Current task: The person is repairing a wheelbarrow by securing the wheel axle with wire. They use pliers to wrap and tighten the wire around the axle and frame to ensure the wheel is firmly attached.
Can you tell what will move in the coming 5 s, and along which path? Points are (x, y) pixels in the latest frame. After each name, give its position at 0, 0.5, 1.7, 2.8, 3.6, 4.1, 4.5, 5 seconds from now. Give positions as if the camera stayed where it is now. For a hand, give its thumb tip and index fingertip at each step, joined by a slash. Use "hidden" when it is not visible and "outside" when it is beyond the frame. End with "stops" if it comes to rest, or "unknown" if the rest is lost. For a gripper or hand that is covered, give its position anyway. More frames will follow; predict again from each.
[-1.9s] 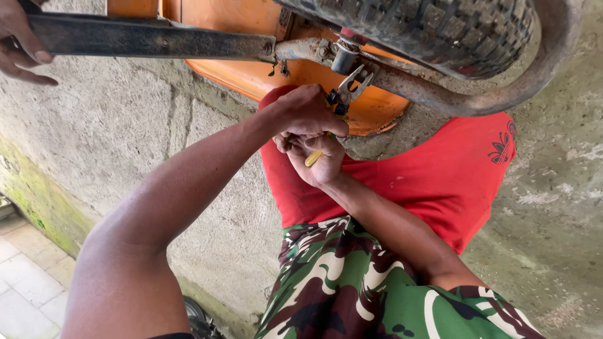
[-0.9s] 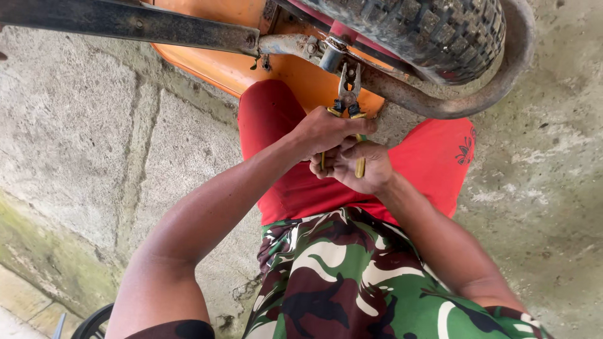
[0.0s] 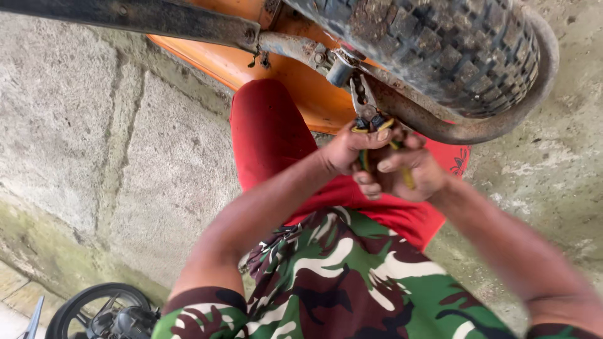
green and yellow pliers: (371, 123) (359, 127) (337, 107) (376, 121) (401, 189) (367, 146) (339, 94) (345, 93)
left hand: (389, 131)/(398, 131) (369, 143)/(379, 142) (339, 134)/(326, 130) (406, 130)/(398, 134) (362, 62)/(370, 42) (362, 37)/(366, 21) (335, 105)/(333, 88) (344, 100)/(325, 99)
right hand: (387, 164)/(360, 166) (363, 177)/(320, 157) (312, 150)/(290, 119) (376, 162)/(348, 160) (386, 239)/(365, 187) (357, 187)/(357, 142) (322, 134)/(318, 95) (331, 124)/(324, 101)

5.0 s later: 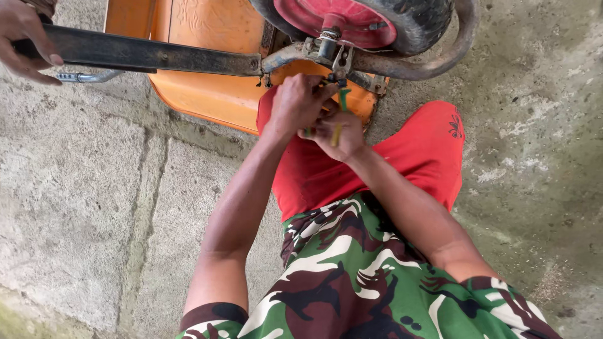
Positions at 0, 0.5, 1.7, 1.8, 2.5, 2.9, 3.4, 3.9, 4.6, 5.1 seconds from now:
green and yellow pliers: (335, 84) (340, 84) (346, 77) (336, 73) (334, 71) (365, 73) (337, 67) (334, 65) (335, 71) (347, 76)
left hand: (336, 87)/(321, 95) (322, 91)/(316, 91) (265, 100)/(270, 97) (275, 100)/(279, 98) (288, 118)/(284, 112) (287, 118)/(283, 112) (289, 116)/(287, 112) stops
right hand: (331, 113)/(321, 97) (337, 118)/(316, 100) (351, 99)/(334, 89) (327, 94)/(313, 85) (328, 86)/(314, 76) (374, 79)/(352, 94) (342, 80)/(322, 77) (332, 80)/(311, 73) (339, 80)/(315, 79) (350, 95)/(326, 95)

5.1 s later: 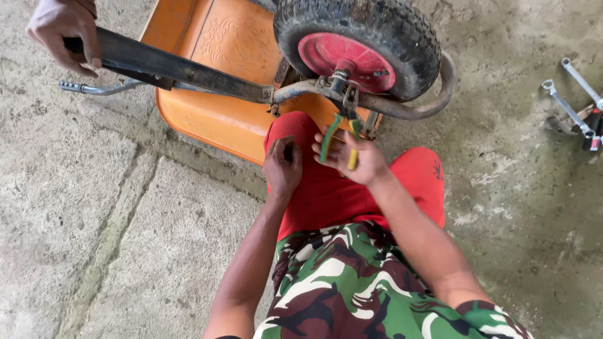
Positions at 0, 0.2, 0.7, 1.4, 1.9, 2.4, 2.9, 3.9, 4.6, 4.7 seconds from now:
green and yellow pliers: (347, 117) (349, 118) (353, 122) (364, 183) (360, 171) (340, 151) (320, 106) (310, 110) stops
left hand: (294, 144)/(291, 138) (293, 146)/(290, 140) (328, 97)/(332, 80) (327, 104)/(330, 96) (322, 72)/(317, 82) (309, 85)/(317, 78) (308, 105)/(307, 92) (297, 105)/(305, 94) (301, 107)/(296, 111) (301, 108)/(302, 105)
right hand: (348, 133)/(327, 131) (353, 125)/(330, 126) (362, 148)/(344, 137) (373, 210)/(360, 189) (369, 198)/(353, 177) (351, 180)/(334, 160) (311, 136)/(309, 116) (290, 131)/(293, 115) (299, 132)/(290, 114) (299, 130)/(290, 114)

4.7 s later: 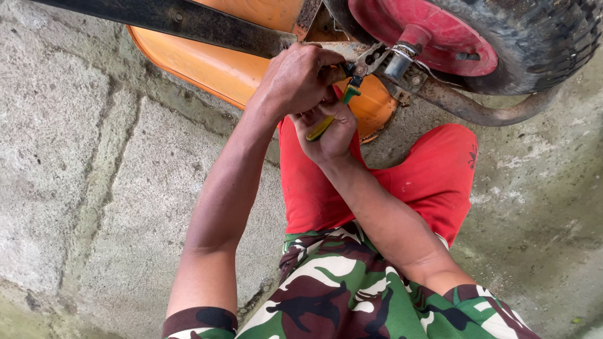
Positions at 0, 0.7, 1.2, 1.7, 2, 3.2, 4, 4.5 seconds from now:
green and yellow pliers: (351, 77) (353, 83) (350, 84) (343, 86) (348, 87) (340, 81) (364, 88) (345, 78)
left hand: (335, 74)/(336, 66) (357, 68)/(345, 88) (364, 110)/(338, 99) (353, 110)/(333, 98) (360, 109)/(336, 105) (348, 108)/(319, 98) (386, 106)/(359, 108) (364, 92)/(323, 69)
right hand: (327, 102)/(316, 78) (333, 111)/(331, 93) (327, 110)/(312, 101) (318, 110)/(306, 106) (327, 117)/(312, 114) (310, 117)/(301, 65) (352, 128)/(331, 125) (322, 99)/(304, 75)

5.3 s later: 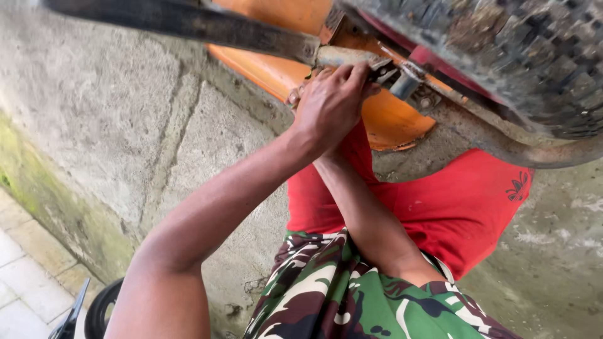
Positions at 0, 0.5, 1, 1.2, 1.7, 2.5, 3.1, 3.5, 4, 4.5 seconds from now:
green and yellow pliers: (370, 77) (384, 79) (367, 87) (369, 73) (379, 66) (377, 68) (374, 65) (373, 63) (377, 73) (390, 98)
left hand: (378, 89)/(362, 75) (393, 71)/(371, 82) (377, 110)/(347, 67) (373, 93)/(354, 72) (360, 67)/(355, 59) (367, 54)/(362, 45) (348, 79)/(348, 61) (350, 86)/(347, 59) (358, 96)/(348, 81) (399, 120)/(370, 121)
right hand: (325, 113)/(312, 86) (364, 113)/(340, 97) (359, 105)/(333, 93) (353, 93)/(339, 84) (331, 94)/(340, 56) (341, 73)/(338, 56) (345, 68)/(337, 43) (342, 64)/(335, 53) (350, 83)/(343, 85) (374, 126)/(355, 113)

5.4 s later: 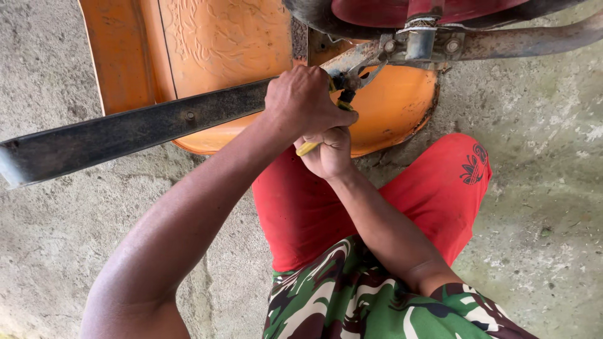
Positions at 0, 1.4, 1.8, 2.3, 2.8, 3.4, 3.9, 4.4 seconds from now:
green and yellow pliers: (343, 89) (352, 71) (350, 67) (351, 66) (353, 67) (343, 71) (350, 66) (347, 64)
left hand: (347, 121)/(311, 110) (345, 70)/(358, 37) (348, 65)/(353, 46) (345, 65)/(352, 49) (334, 74)/(343, 46) (323, 81)/(326, 48) (329, 82)/(328, 61) (327, 88)/(325, 75)
right hand: (312, 137)/(311, 117) (325, 63)/(304, 39) (302, 67)/(295, 40) (299, 70)/(302, 46) (292, 83)/(285, 69) (297, 84)/(283, 71) (313, 82)/(292, 69) (312, 89)/(292, 76)

